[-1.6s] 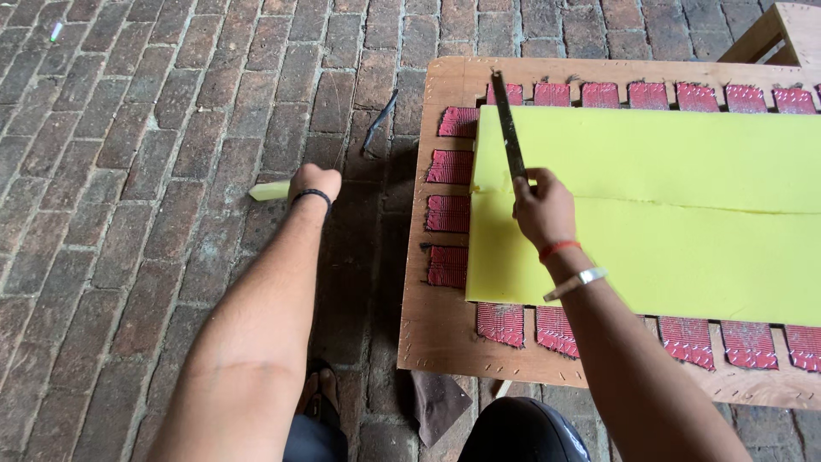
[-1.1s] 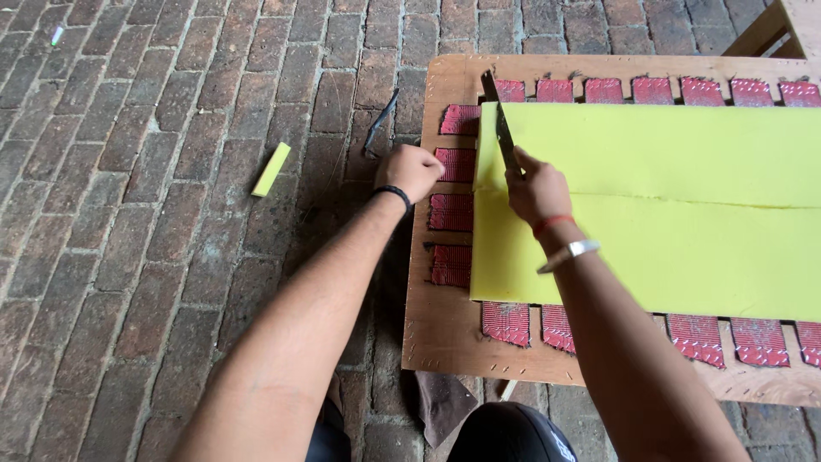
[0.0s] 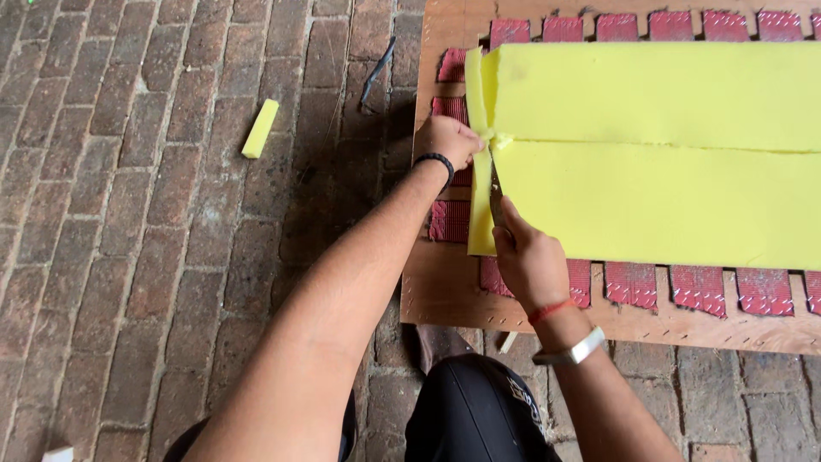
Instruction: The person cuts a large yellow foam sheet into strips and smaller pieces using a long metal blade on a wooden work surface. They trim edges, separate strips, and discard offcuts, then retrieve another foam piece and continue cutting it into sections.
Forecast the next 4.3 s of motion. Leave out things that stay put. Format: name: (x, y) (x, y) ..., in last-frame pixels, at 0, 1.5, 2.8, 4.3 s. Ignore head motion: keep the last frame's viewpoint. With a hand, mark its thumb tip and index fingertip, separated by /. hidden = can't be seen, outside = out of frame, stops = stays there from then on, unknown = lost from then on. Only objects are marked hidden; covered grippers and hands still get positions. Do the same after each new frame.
long metal blade: (495, 190) (635, 111) (541, 233) (519, 248)
short thin yellow foam strip: (476, 92) hidden (299, 101) hidden
short thin yellow foam strip: (481, 203) (413, 64) (256, 213) hidden
left hand: (486, 142)/(480, 143) (397, 64)/(399, 58) (467, 264)/(466, 276) (451, 281)/(451, 283)
right hand: (500, 244)/(506, 215) (613, 171)/(613, 173) (627, 229)/(621, 231) (623, 230)/(619, 230)

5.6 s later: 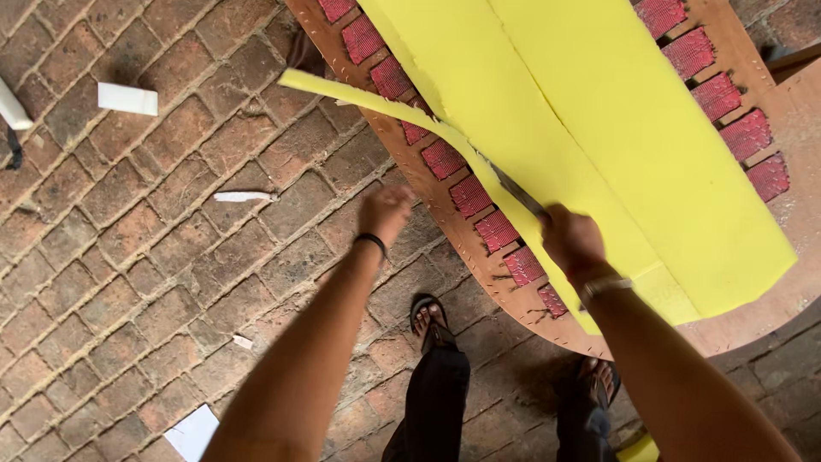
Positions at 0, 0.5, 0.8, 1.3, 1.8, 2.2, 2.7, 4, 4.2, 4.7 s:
long metal blade: (511, 186) (548, 245) (548, 253) (594, 312) (622, 354) (614, 314) (573, 290) (619, 245) (580, 240) (570, 260)
long yellow foam strip: (449, 135) (451, 154) (460, 166) (447, 176) (362, 261) (313, 339) (304, 348) stops
small leaf-shaped yellow foam scrap: hidden hidden hidden hidden hidden hidden (557, 285) (413, 317) (410, 364) (410, 364)
left hand: (406, 195)/(407, 190) (511, 228)/(504, 227) (510, 225)/(506, 229) (490, 243)/(489, 246) (407, 321)/(406, 321) (396, 411)/(382, 404) (536, 296)/(531, 294) (454, 348)/(442, 346) (458, 343)/(446, 333) (515, 298)/(509, 288)
right hand: (544, 217)/(547, 218) (580, 270)/(581, 271) (583, 285)/(584, 282) (628, 339)/(628, 339) (703, 402)/(697, 394) (682, 356)/(681, 349) (641, 327)/(628, 311) (707, 254)/(698, 247) (652, 230)/(647, 224) (655, 242)/(651, 236)

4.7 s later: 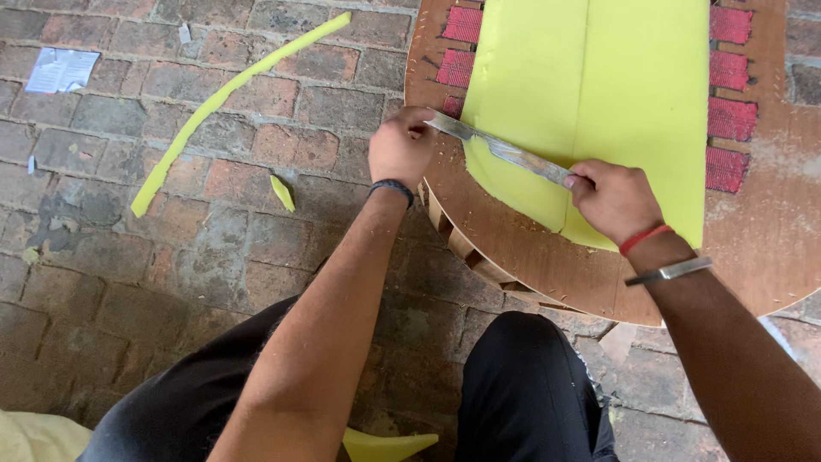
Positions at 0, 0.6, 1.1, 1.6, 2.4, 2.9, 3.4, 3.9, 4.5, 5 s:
long metal blade: (503, 150) (571, 204) (564, 212) (593, 201) (621, 215) (633, 234) (749, 286) (793, 234) (645, 278) (680, 228)
elongated jagged yellow foam scrap: hidden (520, 202) (513, 204) (333, 145) (327, 155) stops
left hand: (430, 127)/(433, 112) (484, 170)/(491, 139) (473, 184)/(473, 180) (432, 140)/(437, 104) (519, 185)/(517, 170) (524, 180)/(522, 160) (573, 214)/(554, 158) (581, 232)/(586, 172) (575, 238)/(577, 175) (575, 240)/(578, 177)
right hand: (587, 187)/(588, 184) (618, 220)/(616, 219) (650, 238)/(645, 234) (689, 220)/(684, 226) (702, 227)/(683, 219) (727, 247)/(705, 238) outside/(801, 354) (743, 324)/(732, 322) (591, 320)/(576, 319) (605, 290)/(591, 288)

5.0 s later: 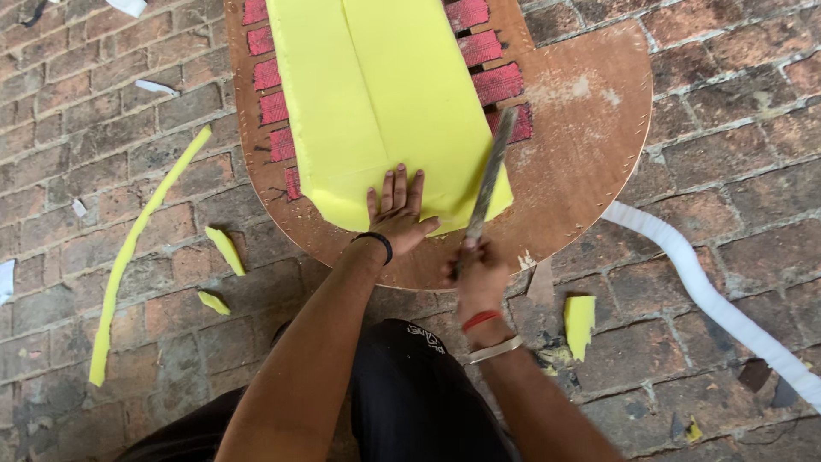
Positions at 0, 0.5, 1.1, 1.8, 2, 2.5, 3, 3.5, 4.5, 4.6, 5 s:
long metal blade: (490, 180) (506, 204) (504, 179) (519, 167) (494, 201) (485, 181) (637, 180) (499, 106) (462, 155) (461, 163) (461, 171)
small triangular yellow foam scrap: hidden (443, 249) (443, 249) (443, 249) (443, 249) (443, 249) (443, 249) (445, 239) (394, 235) stops
ragged yellow foam sliver: hidden hidden (500, 203) (537, 180) stops
pointed yellow foam sliver: hidden hidden hidden hidden hidden (492, 197) (626, 208) (534, 131) (504, 154) (502, 158) (501, 168)
left hand: (437, 223)/(416, 173) (438, 226)/(418, 173) (436, 226)/(419, 173) (435, 223)/(417, 173) (435, 223)/(418, 173) (430, 219)/(415, 172) (441, 225)/(422, 178) (440, 246)/(430, 246) (394, 242)/(383, 238) (397, 242)/(385, 236) (397, 241)/(392, 234)
right hand: (464, 255)/(454, 258) (472, 254)/(460, 257) (456, 247)/(444, 251) (475, 240)/(465, 244) (467, 245)/(457, 247) (436, 249)/(425, 249) (574, 258)/(568, 257) (538, 172)/(544, 162) (523, 179)/(524, 163) (523, 179)/(524, 164) (520, 184)/(521, 170)

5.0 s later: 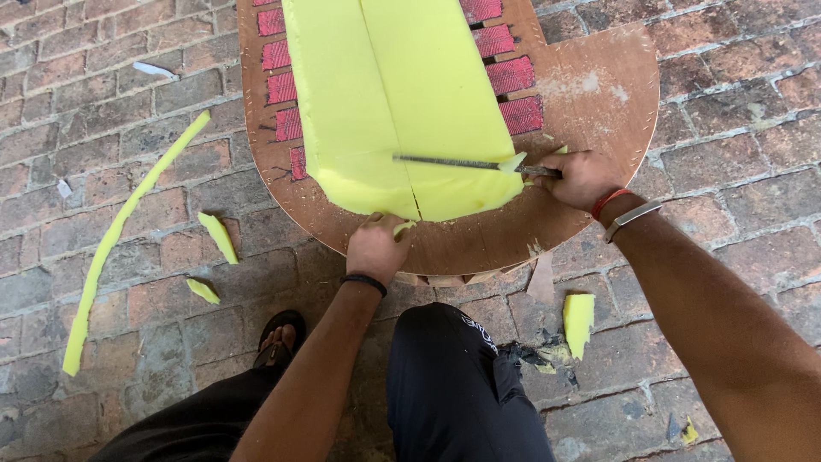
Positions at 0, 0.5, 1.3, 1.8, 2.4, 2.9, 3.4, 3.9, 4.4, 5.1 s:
long metal blade: (472, 164) (567, 60) (768, 258) (663, 84) (643, 87) (669, 48) outside outside hidden hidden
small triangular yellow foam scrap: (403, 230) (407, 228) (586, 317) (542, 295) (542, 295) (542, 295) (542, 295) (542, 295) (542, 295) hidden
pointed yellow foam sliver: (513, 162) (602, 86) (637, 142) (630, 135) (615, 138) (620, 135) (671, 224) (661, 215) (661, 215) hidden
left hand: (404, 232)/(399, 225) (419, 226)/(407, 223) (608, 292)/(589, 287) (511, 203)/(481, 148) (509, 205)/(480, 150) (508, 201)/(480, 149) (515, 214)/(483, 151) (533, 188)/(492, 159) (265, 221)/(270, 224) unknown
right hand: (531, 178)/(533, 165) (608, 115)/(617, 109) (713, 302)/(698, 313) (656, 125)/(662, 110) (639, 122)/(655, 135) (654, 113)/(655, 116) (772, 289)/(777, 302) (733, 328)/(715, 339) outside unknown

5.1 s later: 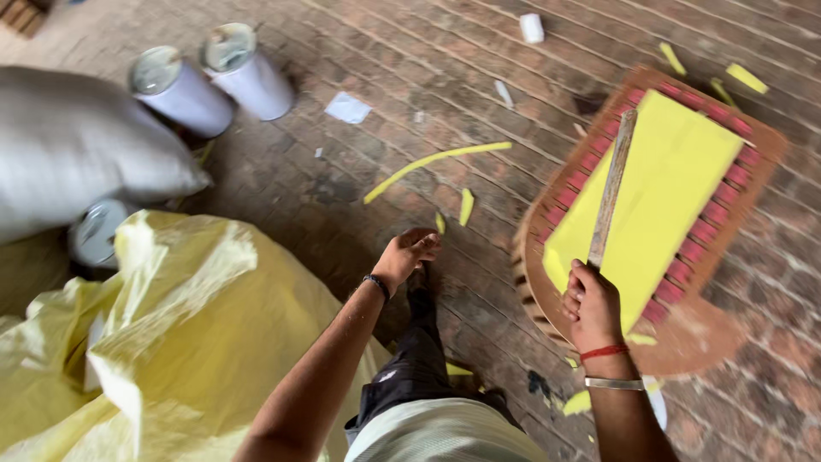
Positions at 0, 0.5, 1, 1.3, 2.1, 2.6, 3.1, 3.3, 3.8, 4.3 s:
long metal blade: (612, 190) (550, 76) (695, 20) outside outside outside outside outside outside outside
left hand: (433, 236)/(437, 236) (346, 171)/(353, 175) (447, 61)/(454, 52) outside outside outside outside outside outside outside
right hand: (577, 264)/(578, 283) (531, 144)/(530, 167) (636, 74)/(618, 86) outside outside outside outside outside outside outside

